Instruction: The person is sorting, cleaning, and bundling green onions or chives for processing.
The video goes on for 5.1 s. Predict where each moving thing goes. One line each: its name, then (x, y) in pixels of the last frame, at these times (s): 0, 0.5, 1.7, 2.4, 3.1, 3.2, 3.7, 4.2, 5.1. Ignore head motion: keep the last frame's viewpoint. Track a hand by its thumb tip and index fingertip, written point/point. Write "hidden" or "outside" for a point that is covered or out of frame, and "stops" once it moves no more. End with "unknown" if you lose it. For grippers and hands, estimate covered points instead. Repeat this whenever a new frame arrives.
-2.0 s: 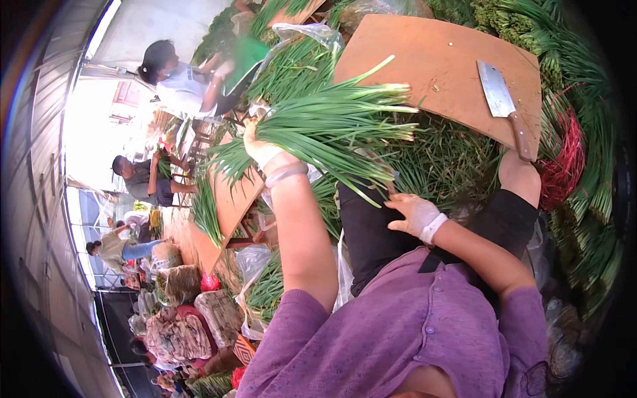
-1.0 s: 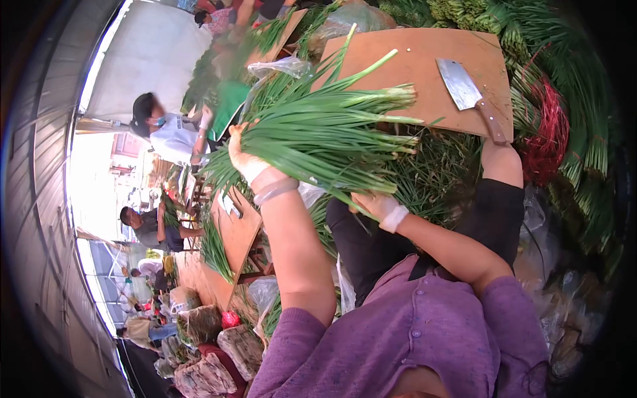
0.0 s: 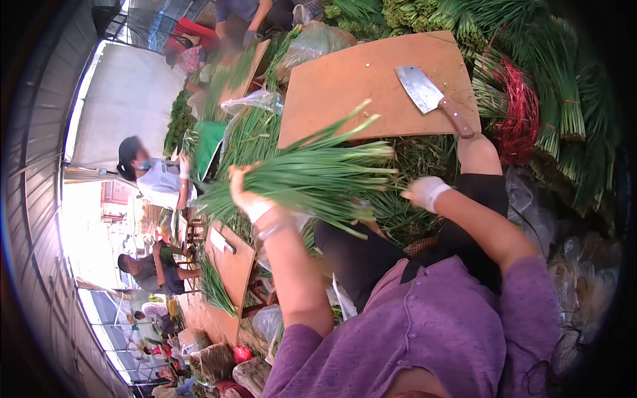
large bunch of green chives: (299, 179) (277, 190) (273, 214) (231, 164) (432, 99) (428, 105) (456, 98) (459, 110) (440, 143)
left hand: (235, 169)/(240, 171) (215, 195)/(219, 194) (217, 211)/(210, 202) (253, 141)/(246, 133) (369, 207)/(363, 203) (393, 213)/(380, 211) (373, 240)/(371, 230) (351, 230)/(353, 228) (292, 214)/(298, 210)
right hand: (409, 202)/(413, 198) (411, 140)/(416, 148) (364, 213)/(358, 218) (340, 204)/(329, 136) (431, 73)/(426, 70) (429, 78)/(425, 75) (465, 60)/(456, 47) (471, 73)/(459, 71) (447, 103)/(436, 99)

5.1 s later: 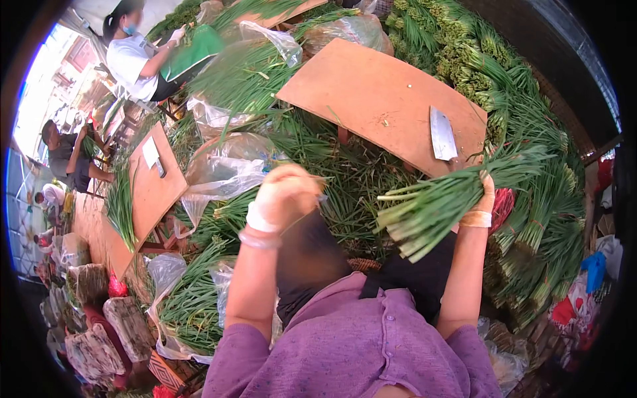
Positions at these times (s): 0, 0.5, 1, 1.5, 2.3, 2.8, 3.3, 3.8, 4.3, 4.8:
large bunch of green chives: (458, 194) (465, 207) (463, 210) (460, 205) (470, 167) (347, 161) (388, 87) (398, 98) stops
left hand: (306, 177)/(314, 177) (347, 199)/(349, 188) (366, 142)/(371, 140) (340, 168)/(345, 166) (350, 127)/(347, 105) (310, 146)/(325, 150) (375, 92)/(374, 88) (392, 130)/(369, 97) (383, 123)/(374, 105) (378, 120)/(370, 105)
right hand: (486, 171)/(476, 161) (492, 180)/(480, 167) (486, 188)/(479, 167) (500, 184)/(488, 161) (493, 139)/(483, 129) (340, 148)/(325, 150) (401, 64)/(392, 74) (408, 135)/(424, 110) (438, 133)/(446, 136) (443, 60)/(438, 67)

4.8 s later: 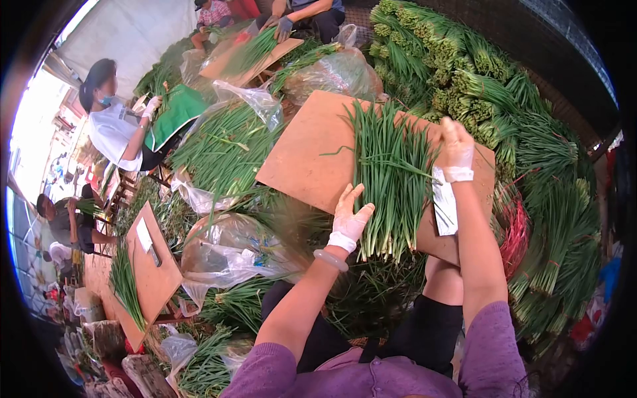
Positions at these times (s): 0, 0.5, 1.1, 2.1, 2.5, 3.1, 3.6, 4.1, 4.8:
left hand: (370, 207)/(359, 186) (372, 206)/(355, 173) (359, 204)/(343, 177) (361, 207)/(345, 179) (389, 198)/(387, 170) (396, 204)/(403, 173) (403, 227)/(410, 187) (391, 211)/(406, 183) (378, 176)/(378, 167)
right hand: (443, 122)/(437, 129) (427, 146)/(428, 145) (371, 239)/(379, 231) (412, 198)/(405, 210) (423, 224)/(435, 225) (396, 245)/(401, 244) (412, 229)/(415, 221) (417, 222)/(420, 224) (423, 292)/(425, 289)

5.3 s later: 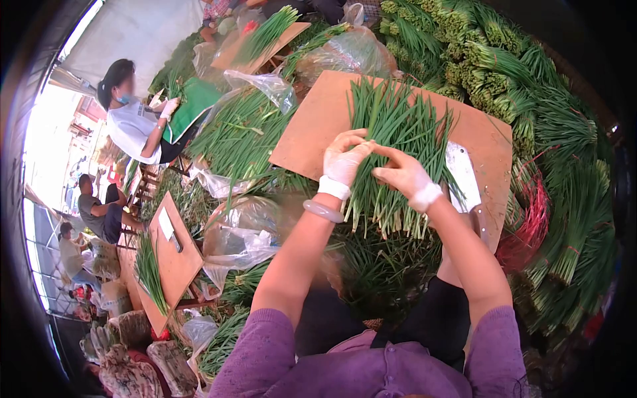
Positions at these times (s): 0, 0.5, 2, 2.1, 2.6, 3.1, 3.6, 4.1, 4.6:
small handful of green chives: hidden hidden (225, 309) (219, 326) (320, 331) (329, 325) (261, 296) (356, 316) (350, 322)
left hand: (369, 147)/(367, 145) (374, 176)/(383, 173) (200, 297)/(198, 295) (195, 310)/(190, 307) (241, 353)/(180, 327) (308, 326)/(324, 310) (194, 278)/(214, 271) (347, 341)/(349, 321) (364, 327)/(364, 315)
right hand: (377, 169)/(373, 158) (403, 137)/(388, 148) (261, 318)/(242, 294) (231, 332)/(205, 291) (285, 326)/(282, 306) (322, 332)/(318, 311) (359, 311)/(363, 314) (384, 279)/(374, 287) (370, 333)/(373, 311)

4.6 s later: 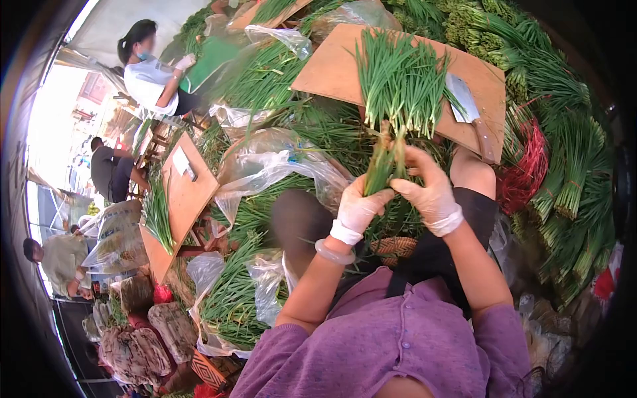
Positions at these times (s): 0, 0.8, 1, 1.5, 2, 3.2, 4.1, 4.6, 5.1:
small handful of green chives: (378, 179) (379, 184) (375, 192) (369, 196) (344, 198) (328, 190) (327, 195) (351, 197) (371, 183)
left hand: (391, 192)/(389, 182) (386, 190)/(381, 172) (378, 187)/(385, 179) (383, 194)/(375, 175) (351, 185)/(350, 172) (328, 178)/(338, 168) (293, 174)/(302, 158) (338, 177)/(356, 171) (370, 186)/(375, 182)
right hand: (400, 175)/(400, 154) (402, 169)/(403, 171) (392, 173)/(387, 171) (383, 183)/(386, 176) (458, 123)/(448, 136) (404, 127)/(398, 135) (453, 99)/(436, 100) (374, 163)/(373, 161) (373, 156)/(369, 152)

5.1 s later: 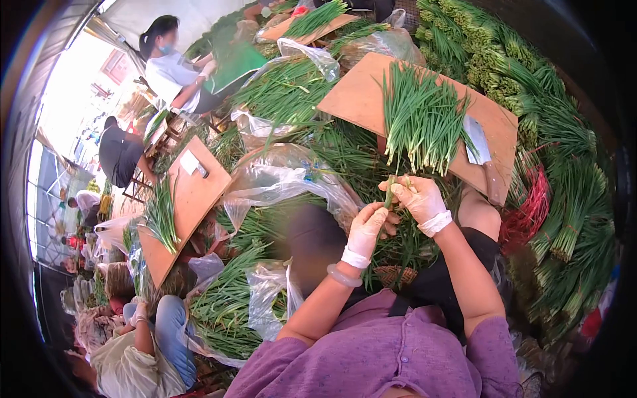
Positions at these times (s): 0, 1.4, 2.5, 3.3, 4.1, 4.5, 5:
small handful of green chives: (388, 211) (382, 203) (416, 182) (410, 196) (437, 214) (407, 210) (400, 233)
left hand: (386, 213)/(391, 210) (394, 206)/(398, 182) (407, 171)/(411, 158) (405, 198)/(407, 179) (325, 176)/(320, 157) (405, 201)/(414, 198) (418, 224)/(422, 224)
right hand: (395, 186)/(390, 182) (391, 194)/(386, 187) (415, 110)/(410, 117) (420, 129)/(391, 146) (461, 129)/(437, 151) (417, 139)/(394, 145) (386, 177)/(381, 183)

